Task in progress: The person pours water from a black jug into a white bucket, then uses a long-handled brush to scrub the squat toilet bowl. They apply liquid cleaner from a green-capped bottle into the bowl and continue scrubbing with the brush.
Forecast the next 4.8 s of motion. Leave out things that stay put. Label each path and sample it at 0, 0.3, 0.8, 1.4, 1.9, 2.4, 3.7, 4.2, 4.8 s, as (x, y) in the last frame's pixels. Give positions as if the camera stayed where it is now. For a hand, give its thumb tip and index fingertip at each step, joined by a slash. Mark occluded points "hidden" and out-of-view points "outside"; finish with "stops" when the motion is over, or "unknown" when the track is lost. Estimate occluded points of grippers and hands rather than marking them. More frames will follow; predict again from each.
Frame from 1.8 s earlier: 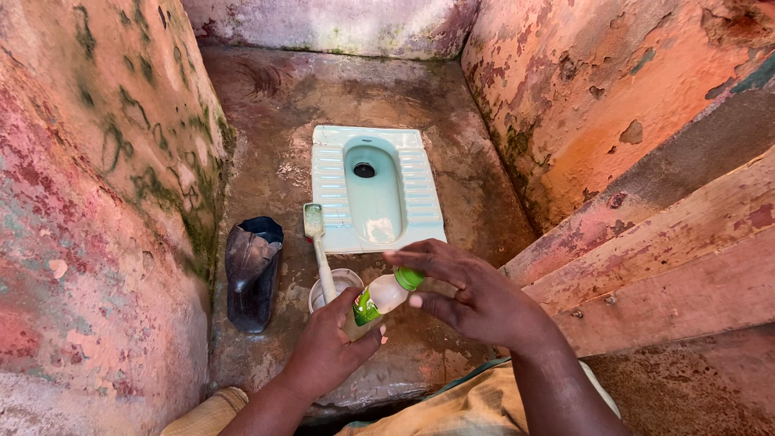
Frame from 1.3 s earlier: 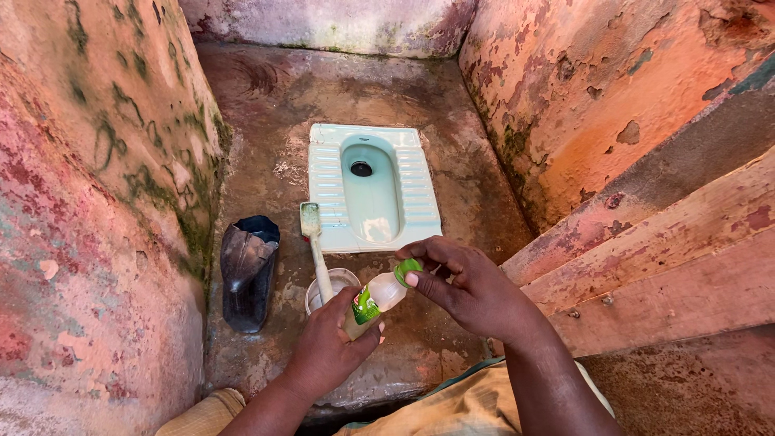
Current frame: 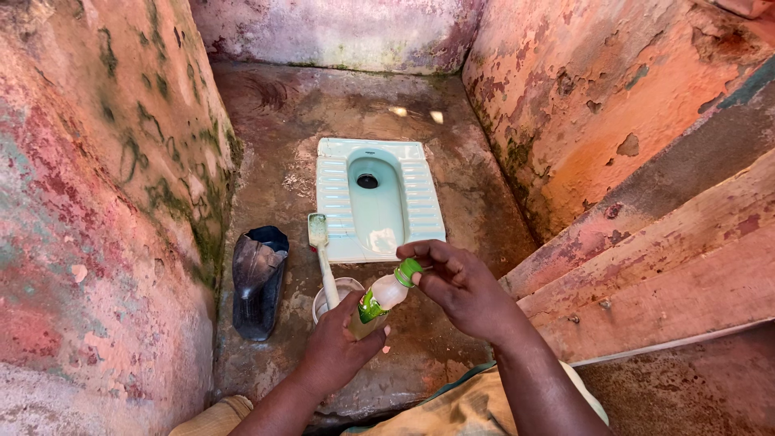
clear plastic bottle with green label: (378, 300) (379, 302) (367, 296) (355, 288) (396, 264) (451, 212) (472, 152) (449, 155) (437, 140)
green bottle cap: (409, 271) (413, 272) hidden hidden hidden hidden (312, 280) (313, 281) (343, 229)
left hand: (387, 330)/(375, 297) (386, 332)/(374, 295) (385, 327)/(378, 292) (377, 311)/(372, 284) (377, 311)/(375, 296) (329, 277)/(327, 274) (325, 275)/(323, 271) (325, 278)/(321, 271) (355, 230)/(344, 218)
right hand: (415, 276)/(401, 255) (410, 280)/(407, 269) (386, 299)/(384, 291) (377, 284)/(366, 285) (400, 264)/(389, 254) (443, 208)/(444, 207) (465, 151)/(475, 148) (444, 148)/(461, 128) (429, 145)/(447, 125)

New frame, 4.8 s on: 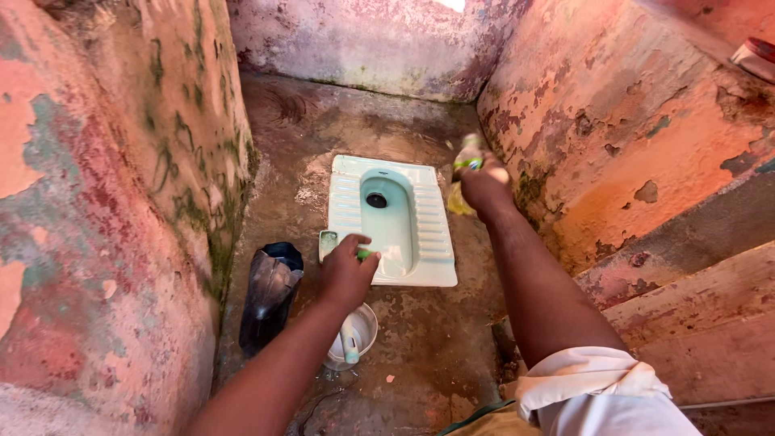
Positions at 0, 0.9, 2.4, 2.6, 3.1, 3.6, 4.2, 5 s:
clear plastic bottle with green label: (466, 173) (475, 165) (470, 142) (470, 141) (502, 141) (474, 154) (468, 166) (489, 185)
green bottle cap: (364, 253) (392, 222) (356, 206) (355, 206) (357, 202) (367, 199) (382, 210) (359, 220)
left hand: (378, 255)/(366, 242) (406, 227)/(395, 216) (369, 211)/(359, 196) (365, 210)/(358, 196) (365, 204)/(360, 200) (379, 201)/(376, 199) (391, 213)/(387, 210) (367, 224)/(362, 210)
right hand: (459, 177)/(477, 159) (476, 171)/(498, 151) (465, 137)/(477, 136) (470, 136)/(482, 137) (498, 127)/(505, 132) (472, 149)/(482, 144) (463, 159)/(472, 160) (485, 175)/(495, 172)

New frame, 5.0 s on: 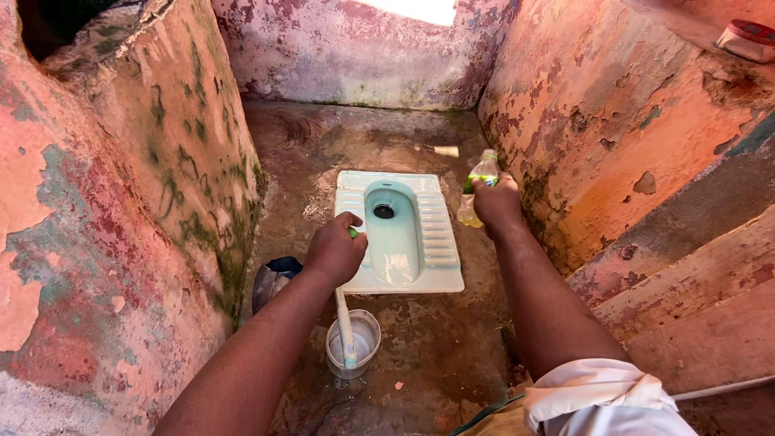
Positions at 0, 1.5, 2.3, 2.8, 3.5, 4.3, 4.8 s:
clear plastic bottle with green label: (480, 188) (381, 334) (380, 320) (383, 322) (405, 301) (414, 264) (419, 275)
green bottle cap: (354, 233) (362, 307) (358, 302) (369, 287) (404, 265) (399, 221) (411, 228)
left hand: (361, 236)/(356, 223) (374, 312)/(371, 292) (376, 303)/(355, 294) (386, 295)/(371, 265) (407, 269)/(402, 244) (412, 224)/(410, 216) (418, 229)/(423, 222)
right hand: (474, 179)/(484, 175) (375, 337)/(380, 302) (380, 332)/(384, 297) (383, 326)/(384, 289) (402, 302)/(403, 269) (450, 269)/(428, 267) (452, 284)/(407, 289)

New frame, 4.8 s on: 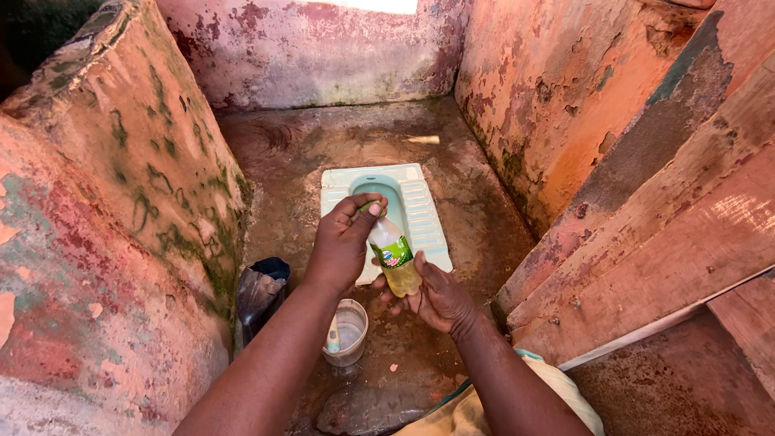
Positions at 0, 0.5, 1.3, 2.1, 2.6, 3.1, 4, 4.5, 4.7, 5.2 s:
clear plastic bottle with green label: (392, 252) (392, 255) (379, 237) (394, 252) (396, 260) (400, 253) (399, 262) (398, 275) (397, 282) (394, 286)
green bottle cap: (374, 207) (378, 210) (346, 201) (372, 212) (383, 216) (390, 206) (394, 216) (390, 229) (391, 238) (384, 263)
left hand: (380, 207)/(386, 200) (386, 209)/(388, 200) (360, 196)/(360, 197) (382, 209)/(387, 210) (397, 212)/(396, 213) (404, 202)/(402, 207) (408, 213)/(409, 217) (410, 225)/(403, 234) (411, 238)/(407, 241) (390, 265)/(383, 246)
right hand: (422, 256)/(384, 267) (414, 256)/(385, 262) (415, 245)/(392, 247) (419, 243)/(390, 274) (388, 283)/(387, 268) (414, 249)/(390, 248) (409, 259)/(391, 245) (392, 279)/(387, 257) (391, 289)/(382, 263) (383, 287)/(387, 257)

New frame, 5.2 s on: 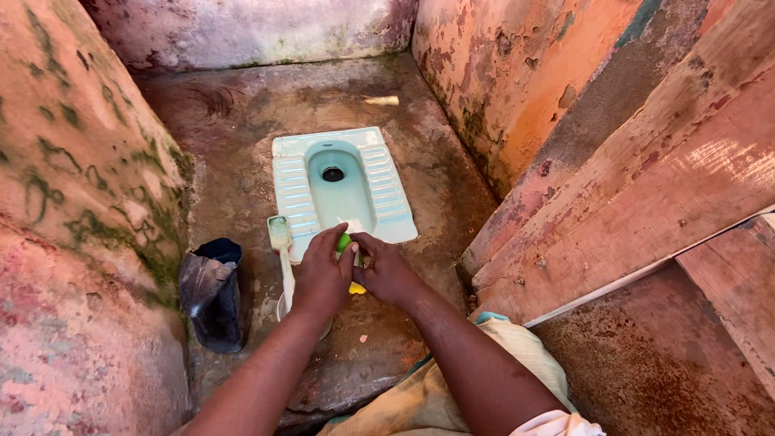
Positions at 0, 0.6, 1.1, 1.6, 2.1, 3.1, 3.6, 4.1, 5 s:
clear plastic bottle with green label: (356, 266) (421, 232) (441, 246) (448, 251) (461, 256) (453, 247) stops
green bottle cap: (344, 242) hidden hidden hidden hidden (461, 233) stops
long-handled toilet brush: (287, 274) (287, 274) (287, 274) (287, 274) (292, 277) (320, 271) (403, 240) (415, 252) (324, 266)
small white plastic bucket: (294, 314) (294, 314) (294, 314) (294, 314) (294, 314) (294, 314) (312, 314) (315, 310) (318, 304)
left hand: (352, 244)/(344, 223) (407, 256)/(398, 219) (414, 259)/(402, 234) (335, 258)/(322, 250) (309, 294)/(290, 284) (340, 327)/(312, 277) (306, 340)/(282, 305) (316, 344)/(295, 304) (317, 354)/(305, 323)
right hand: (348, 267)/(350, 234) (423, 213)/(420, 216) (458, 232)/(456, 231) (461, 231)/(462, 233) (467, 235)/(469, 233) (323, 304)/(324, 309) (400, 265)/(402, 261) (422, 273)/(427, 275) (361, 285)/(358, 274)

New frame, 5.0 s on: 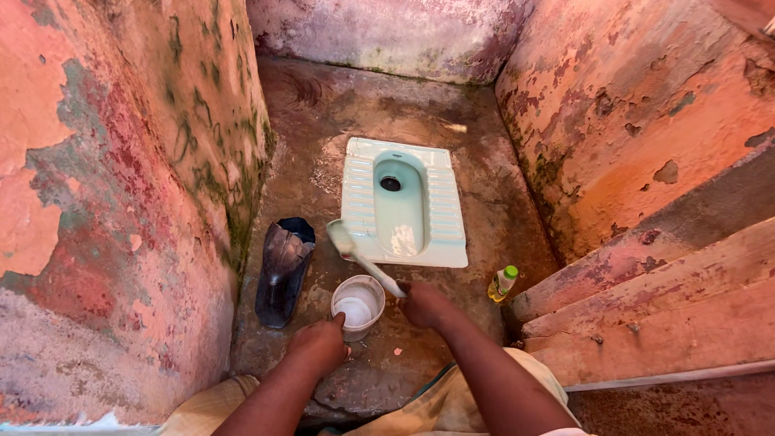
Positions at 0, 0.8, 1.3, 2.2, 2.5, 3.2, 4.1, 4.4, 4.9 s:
long-handled toilet brush: (374, 270) (374, 243) (464, 249) (467, 224) (476, 219) (457, 201) (381, 180) (377, 185) (395, 255)
small white plastic bucket: (357, 305) (346, 300) (347, 297) (344, 300) (341, 293) (347, 284) (351, 282) (352, 281) (349, 274)
left hand: (347, 353)/(340, 320) (345, 328)/(333, 320) (343, 326)/(334, 320) (342, 331)/(330, 329) (341, 322)/(331, 319) (347, 312)/(340, 309) (351, 311)/(344, 313) (352, 310)/(344, 310) (348, 310)/(337, 279)
right hand: (403, 299)/(400, 287) (399, 270)/(399, 253) (472, 283)/(473, 277) (470, 252)/(472, 248) (466, 246)/(478, 236) (461, 222)/(464, 212) (393, 209)/(396, 196) (391, 212)/(391, 207) (424, 301)/(417, 285)

